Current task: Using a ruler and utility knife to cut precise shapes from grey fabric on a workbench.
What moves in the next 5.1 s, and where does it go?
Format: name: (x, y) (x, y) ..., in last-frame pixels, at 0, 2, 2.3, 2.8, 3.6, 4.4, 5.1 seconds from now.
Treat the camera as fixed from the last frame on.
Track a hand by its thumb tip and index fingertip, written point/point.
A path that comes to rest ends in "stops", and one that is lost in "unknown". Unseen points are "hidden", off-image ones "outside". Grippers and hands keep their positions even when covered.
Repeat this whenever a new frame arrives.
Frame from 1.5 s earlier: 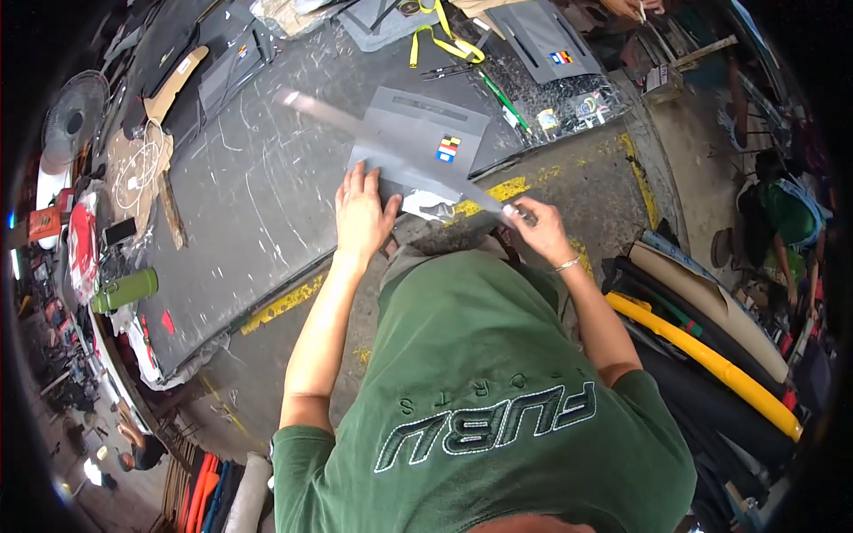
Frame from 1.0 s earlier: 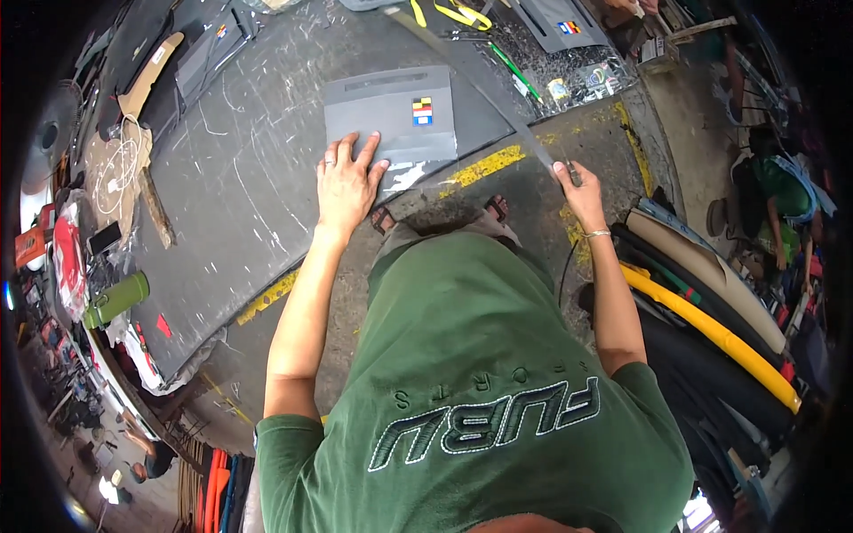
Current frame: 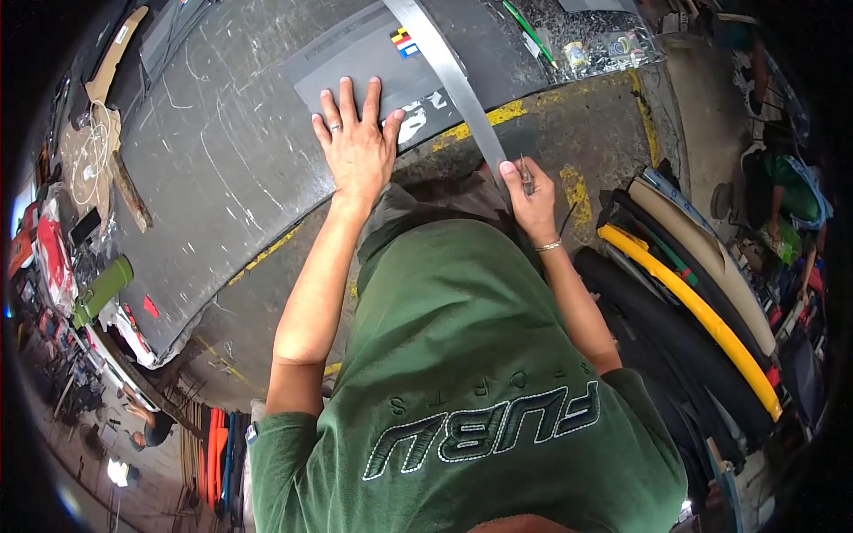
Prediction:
long steel ruler: (450, 77) (385, 87) stops
utility knife: (525, 175) (445, 146) (457, 133) (464, 136) (468, 128) stops
grey fabric panel with flag patch: (363, 67) (420, 32) stops
left hand: (403, 113)/(378, 81) (381, 80)/(346, 38) (377, 78)/(343, 41) (384, 84)/(348, 44) (384, 86)/(345, 43) unknown
right hand: (508, 165)/(518, 179) (436, 148)/(458, 152) (437, 145)/(440, 151) (441, 146)/(446, 150) stops

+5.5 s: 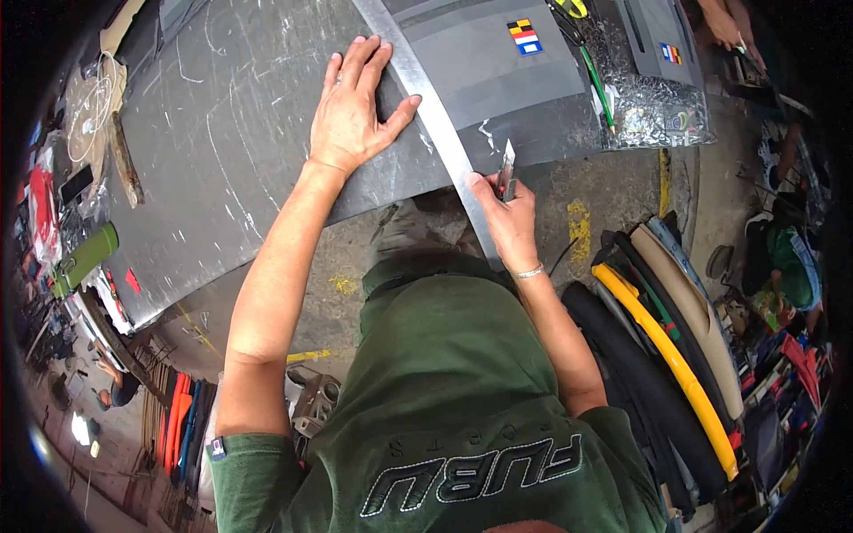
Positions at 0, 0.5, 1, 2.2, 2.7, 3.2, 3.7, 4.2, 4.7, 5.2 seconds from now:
long steel ruler: (424, 99) (424, 99) (424, 98) (424, 97) (425, 98) (427, 100) (428, 99) (428, 100) (428, 100) (440, 118)
utility knife: (507, 172) (507, 171) (508, 172) (508, 169) (510, 168) (502, 156) (502, 153) (504, 152) (501, 153) (503, 159)
right hand: (476, 176)/(482, 189) (476, 176)/(482, 191) (474, 180)/(481, 190) (472, 178)/(478, 187) (476, 177)/(482, 187) (476, 168)/(482, 179) (475, 165)/(480, 174) (474, 166)/(477, 174) (475, 167)/(477, 176) (479, 171)/(488, 172)

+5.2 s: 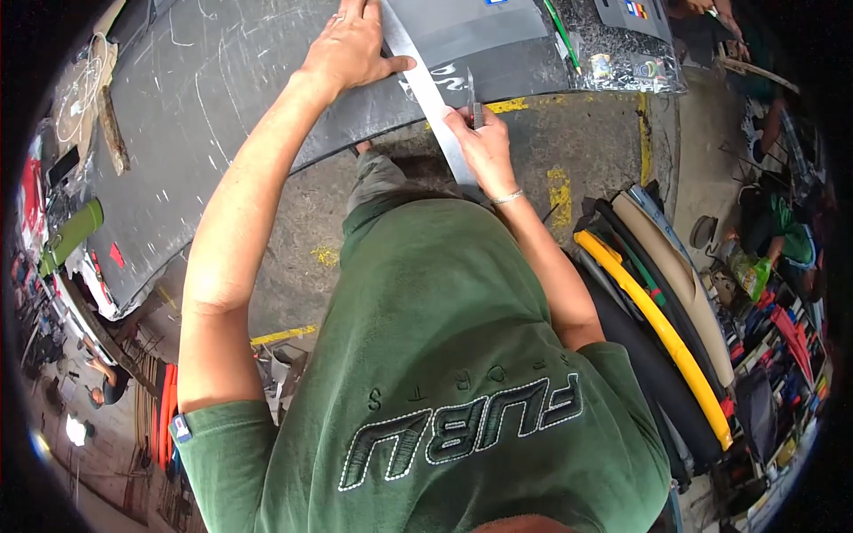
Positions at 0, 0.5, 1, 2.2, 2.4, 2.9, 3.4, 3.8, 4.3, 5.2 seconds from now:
utility knife: (475, 104) (437, 81) (438, 82) (460, 76) (545, 67) (474, 47) (428, 40) (417, 45) (418, 49) (567, 16)
right hand: (451, 115)/(460, 118) (456, 109)/(448, 67) (458, 108)/(448, 67) (469, 93)/(464, 52) (552, 19)/(510, 13) outside outside outside outside outside

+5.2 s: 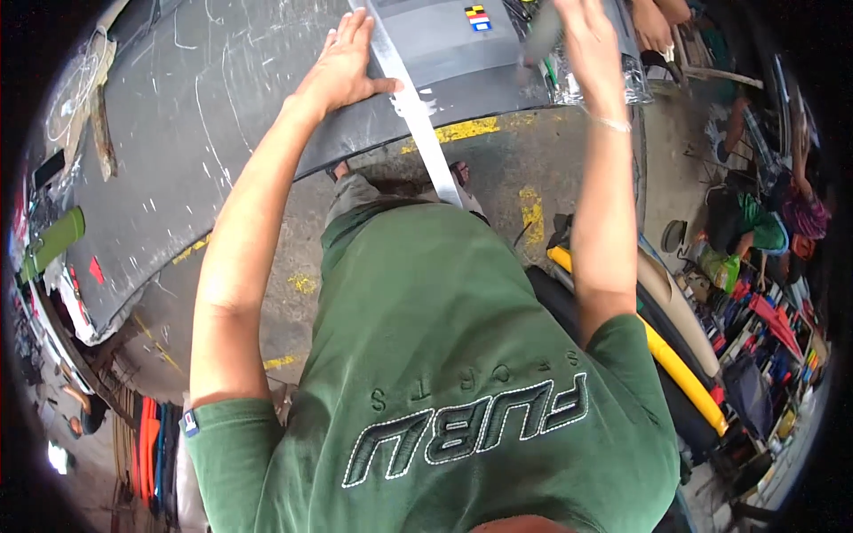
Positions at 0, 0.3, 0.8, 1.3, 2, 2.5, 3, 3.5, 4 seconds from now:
long steel ruler: (403, 91) (389, 81) (367, 64) (383, 62) (555, 48) (510, 26) (419, 26) (398, 41) (394, 61)
utility knife: (541, 33) (566, 113) (454, 166) (460, 156) (572, 192) (538, 187) (464, 159) (454, 160) (449, 178)
grey fabric panel with flag patch: (446, 33) (446, 33) (427, 16) outside (425, 44) (449, 53) (480, 49) stops
left hand: (391, 89)/(361, 18) (404, 59)/(391, 13) (486, 39)/(503, 37) outside (348, 46)/(317, 29) (388, 92)/(366, 41) (408, 95)/(384, 43) (397, 78)/(379, 38) (384, 76)/(373, 46)
right hand: outside (572, 147)/(564, 132) (443, 174)/(458, 172) (454, 168)/(461, 155) (568, 184)/(578, 178) (527, 172)/(533, 167) (450, 162)/(472, 150) (443, 165)/(462, 152) (444, 183)/(461, 164)

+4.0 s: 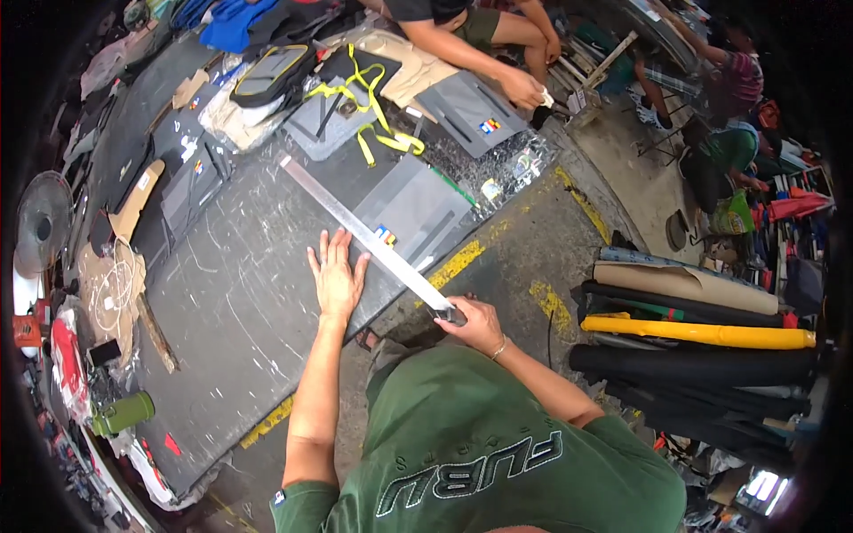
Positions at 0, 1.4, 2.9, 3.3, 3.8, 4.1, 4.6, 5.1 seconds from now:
utility knife: (446, 314) (420, 293) (416, 295) (415, 290) (418, 291) stops
left hand: (367, 254)/(351, 233) (371, 241)/(338, 210) stops
right hand: (444, 320)/(452, 299) (426, 299)/(424, 272) stops

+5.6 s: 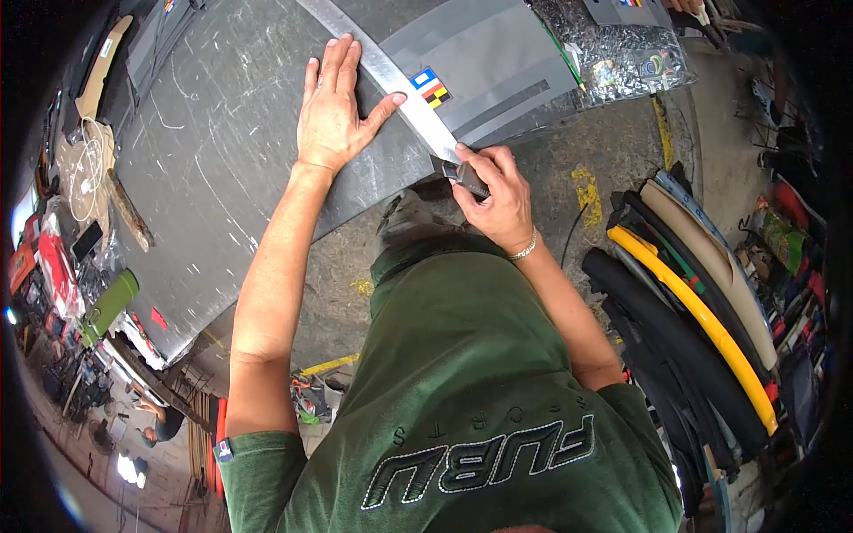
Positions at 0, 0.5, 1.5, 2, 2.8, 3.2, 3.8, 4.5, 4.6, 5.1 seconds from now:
long steel ruler: (401, 92) (402, 94) (406, 95) (410, 97) (411, 99) (413, 98) (410, 99) (426, 112) stops
utility knife: (462, 176) (463, 175) (463, 173) (465, 174) (462, 172) (464, 171) (465, 172) (490, 136) (454, 96) (415, 75)
left hand: (407, 98)/(359, 43) (384, 88)/(361, 42) (409, 101)/(360, 42) (414, 105)/(362, 42) unknown

